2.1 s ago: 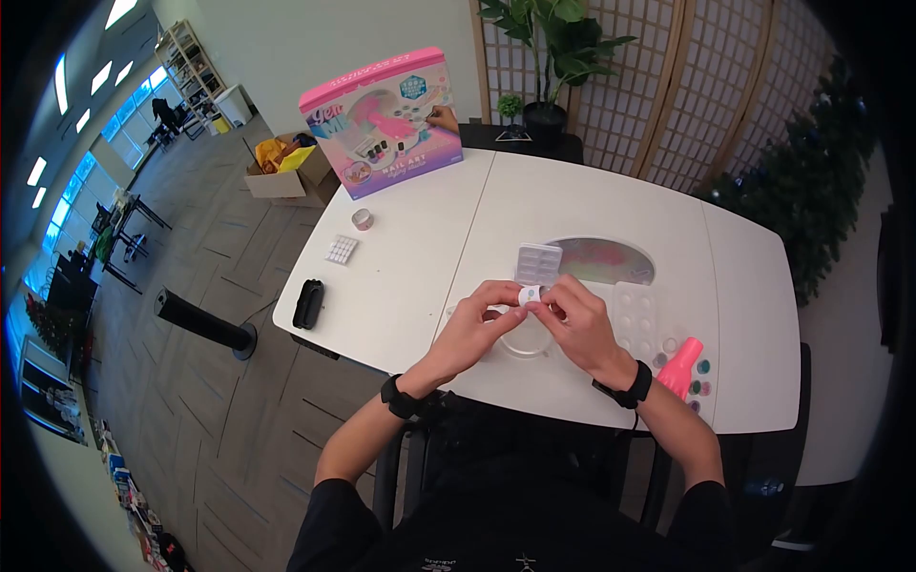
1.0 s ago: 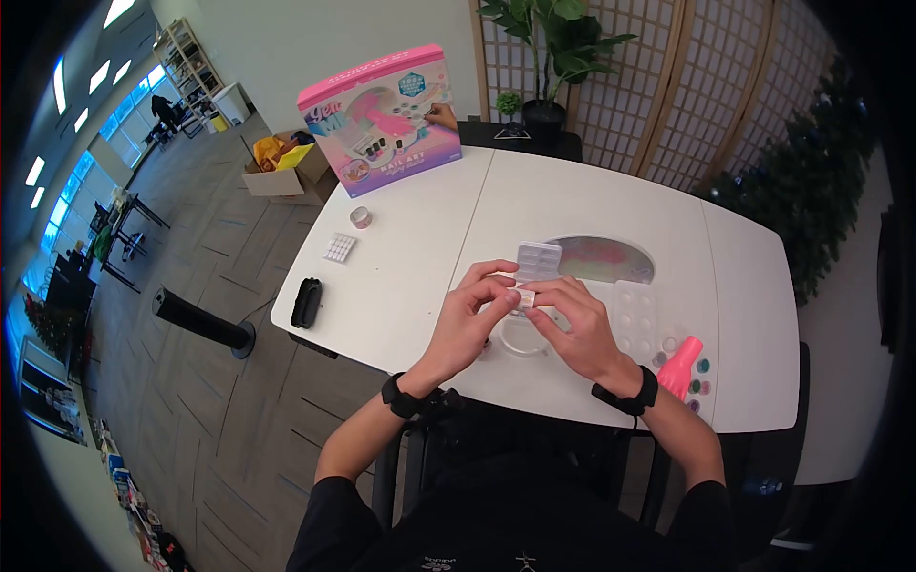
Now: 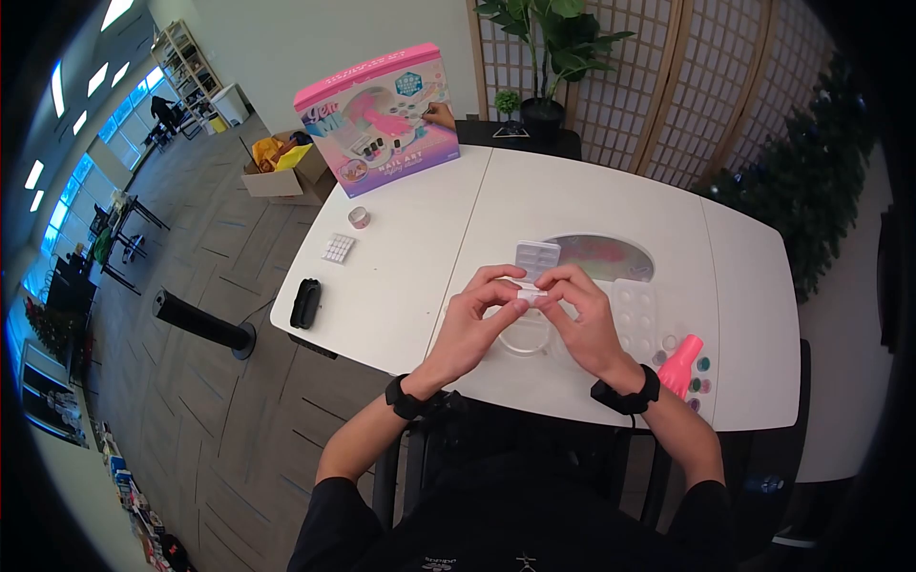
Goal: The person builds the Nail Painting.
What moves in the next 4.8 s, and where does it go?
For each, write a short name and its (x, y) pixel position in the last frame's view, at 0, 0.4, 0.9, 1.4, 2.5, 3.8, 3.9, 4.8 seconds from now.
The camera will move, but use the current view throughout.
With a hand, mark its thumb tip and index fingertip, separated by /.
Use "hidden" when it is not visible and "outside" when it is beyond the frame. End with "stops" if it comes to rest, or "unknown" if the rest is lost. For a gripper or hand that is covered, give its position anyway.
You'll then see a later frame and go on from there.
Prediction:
sheet of purple fake nails: hidden hidden hidden hidden (493, 293) (494, 293) (503, 305) (530, 292)
left hand: (520, 304)/(527, 305) (522, 292)/(528, 302) (529, 308)/(533, 309) (527, 303)/(531, 305) (470, 284)/(473, 283) (488, 298)/(489, 295) (492, 308)/(494, 305) (508, 309)/(517, 298)
right hand: (533, 303)/(542, 305) (540, 311)/(544, 295) (540, 310)/(541, 289) (543, 312)/(541, 290) (542, 314)/(544, 309) (543, 299)/(539, 292) (536, 296)/(528, 286) (541, 292)/(541, 295)

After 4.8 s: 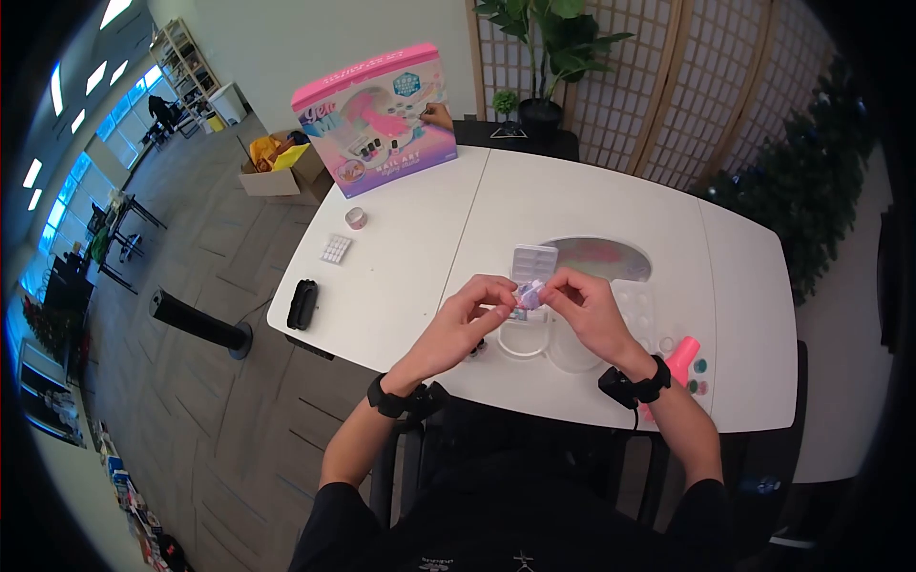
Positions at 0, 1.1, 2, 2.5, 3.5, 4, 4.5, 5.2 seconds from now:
sheet of purple fake nails: (528, 295) (531, 294) (532, 314) (539, 315) (533, 316) (539, 318) (539, 317) (541, 302)
left hand: (505, 312)/(515, 301) (522, 305)/(531, 306) (520, 324)/(528, 325) (532, 343)/(541, 325) (532, 327)/(532, 325) (524, 315)/(543, 323) (522, 316)/(533, 326) (535, 312)/(540, 310)
right hand: (539, 294)/(539, 297) (536, 320)/(537, 296) (530, 326)/(528, 308) (543, 307)/(531, 327) (534, 335)/(537, 297) (539, 333)/(543, 308) (538, 333)/(541, 304) (542, 317)/(545, 292)

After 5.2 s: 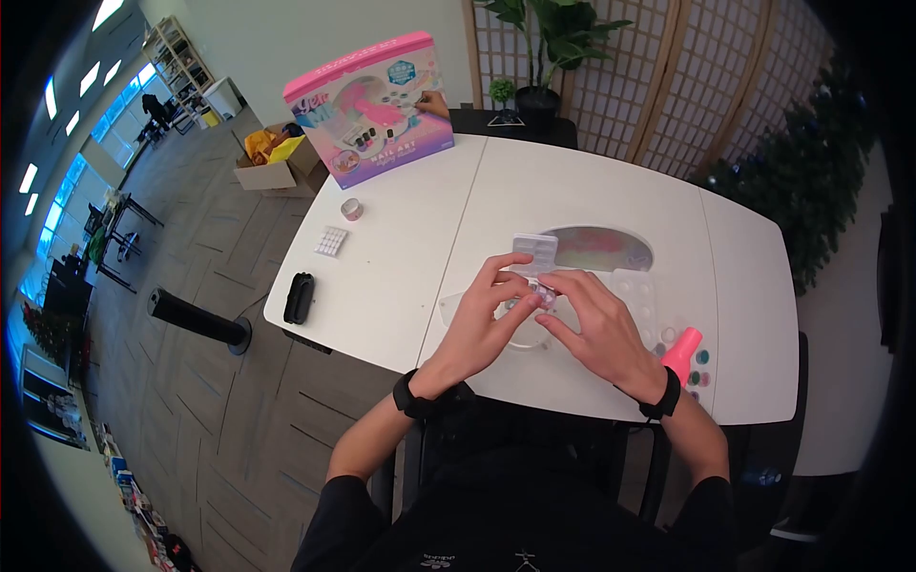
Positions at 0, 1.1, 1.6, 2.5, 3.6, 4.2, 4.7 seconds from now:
clear plastic compartment lid: hidden hidden (469, 302) (464, 297) (529, 297) (525, 296) hidden
left hand: (535, 304)/(540, 301) (487, 287)/(492, 277) (448, 308)/(453, 288) (444, 316)/(440, 278) (508, 314)/(520, 273) (475, 315)/(480, 298) (454, 348)/(454, 333)
right hand: (542, 309)/(545, 283) (546, 301)/(545, 297) (546, 299)/(547, 290) (538, 308)/(542, 298) (545, 320)/(550, 284) (540, 321)/(542, 291) (471, 325)/(478, 315)

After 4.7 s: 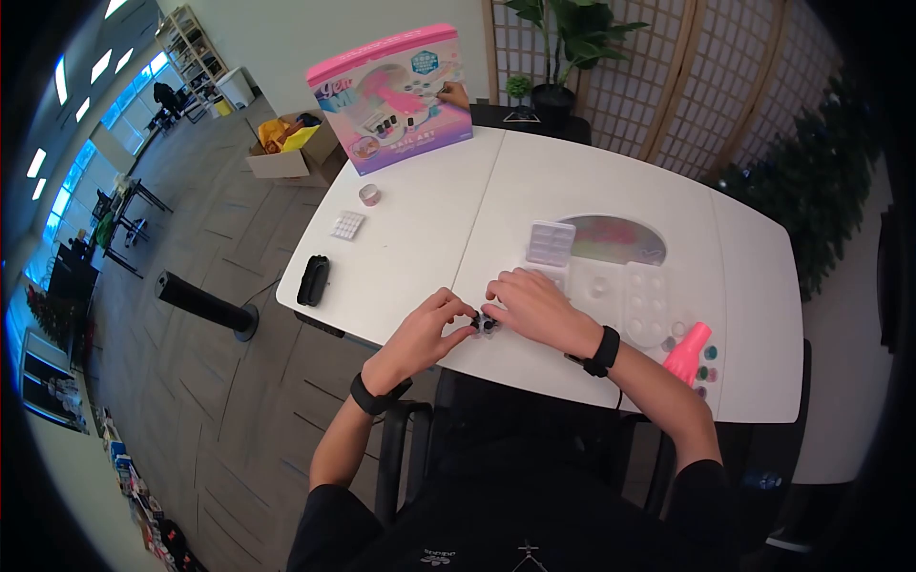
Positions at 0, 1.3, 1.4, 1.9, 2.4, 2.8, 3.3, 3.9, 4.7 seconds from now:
pale nail polish bottle with black cap: (485, 313) (536, 300) (536, 302) (526, 307) stops
hot pink nail polish bottle: (496, 320) (496, 320) (496, 320) (496, 320) (497, 318) (516, 312) (541, 310) stops
light pink nail polish bottle: hidden hidden hidden (474, 329) (470, 329) (483, 326) (518, 325) (531, 344) (531, 344)
left hand: (471, 331)/(472, 316) (474, 327)/(478, 312) (473, 331)/(477, 315) (473, 338)/(476, 322) (469, 338)/(473, 323) (476, 319)/(480, 306) (515, 319)/(520, 305) (531, 353)/(535, 339) (471, 322)/(477, 309)
right hand: (488, 309)/(496, 300) (533, 307)/(542, 301) (534, 308)/(543, 301) (524, 313)/(529, 300) (502, 327)/(503, 315) (529, 304)/(522, 298) (550, 302)/(543, 293) (543, 318)/(542, 305) (490, 334)/(490, 318)

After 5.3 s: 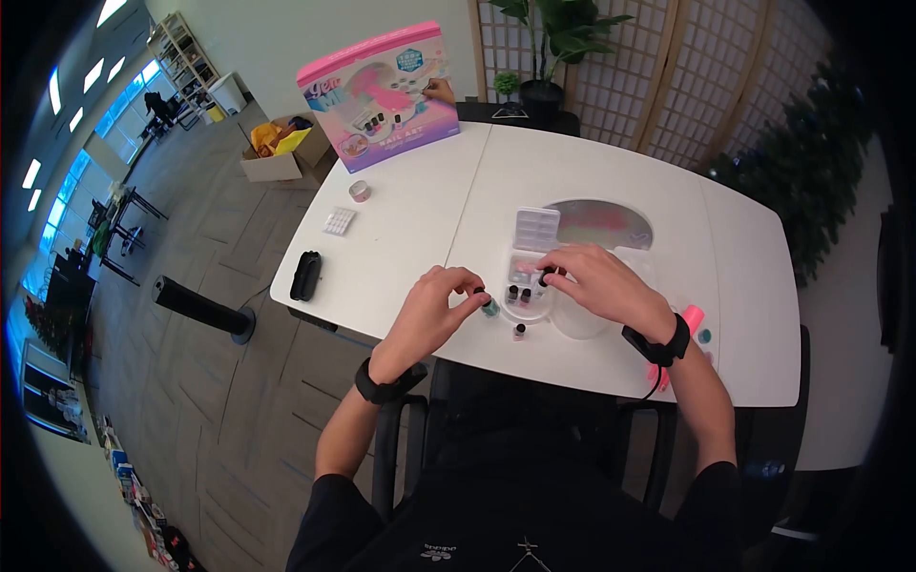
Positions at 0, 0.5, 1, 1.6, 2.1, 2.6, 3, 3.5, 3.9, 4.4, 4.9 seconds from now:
teal nail polish bottle: (487, 303) (512, 299) (574, 308) (598, 347) stops
lavender nail polish bottle: (545, 277) (540, 295) stops
purple glitter pot: (696, 376) (696, 376) (696, 376) (696, 376) (700, 374) (705, 348) (635, 265) (625, 263) stops
green glitter pot: (697, 356) (697, 356) (697, 356) (697, 356) (697, 356) hidden hidden hidden hidden (699, 355) (708, 328)
left hand: (485, 298)/(478, 288) (524, 303)/(502, 301) (588, 315)/(562, 307) (585, 364)/(586, 360) (602, 389)/(603, 384) (612, 396)/(616, 390) (585, 382)/(590, 374) (574, 365)/(579, 351) stops
right hand: (548, 280)/(542, 269) (541, 303)/(536, 284) (576, 329)/(578, 313) (598, 361)/(603, 341) (697, 377)/(705, 367) (706, 355)/(711, 346) (643, 272)/(642, 263) (636, 271)/(633, 264) (664, 273)/(662, 262) (699, 365)/(705, 353) (709, 337)/(712, 327)

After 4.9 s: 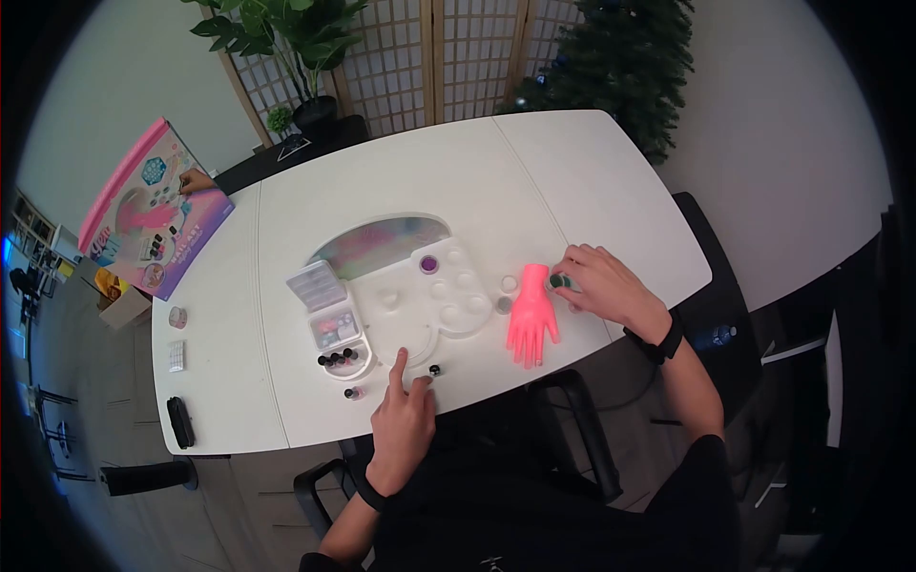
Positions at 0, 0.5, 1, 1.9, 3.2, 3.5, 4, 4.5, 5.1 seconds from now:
green glitter pot: (557, 282) (454, 252) stops
pink glitter pot: (576, 304) (576, 304) (576, 304) (540, 276) (439, 288) stops
teal glitter pot: (561, 284) (561, 284) (561, 284) hidden (565, 283) (552, 255) (463, 281) (465, 279) hidden
silver glitter pot: (504, 305) (504, 305) (504, 305) (504, 305) (504, 305) (504, 305) (504, 304) (504, 304) (453, 310)
right hand: (562, 291)/(561, 278) (462, 260)/(461, 249) (491, 247)/(490, 235) (543, 285)/(545, 277) (569, 290)/(567, 278) (558, 268)/(554, 252) (479, 281)/(473, 276) (508, 308)/(514, 299) (462, 314)/(458, 303)

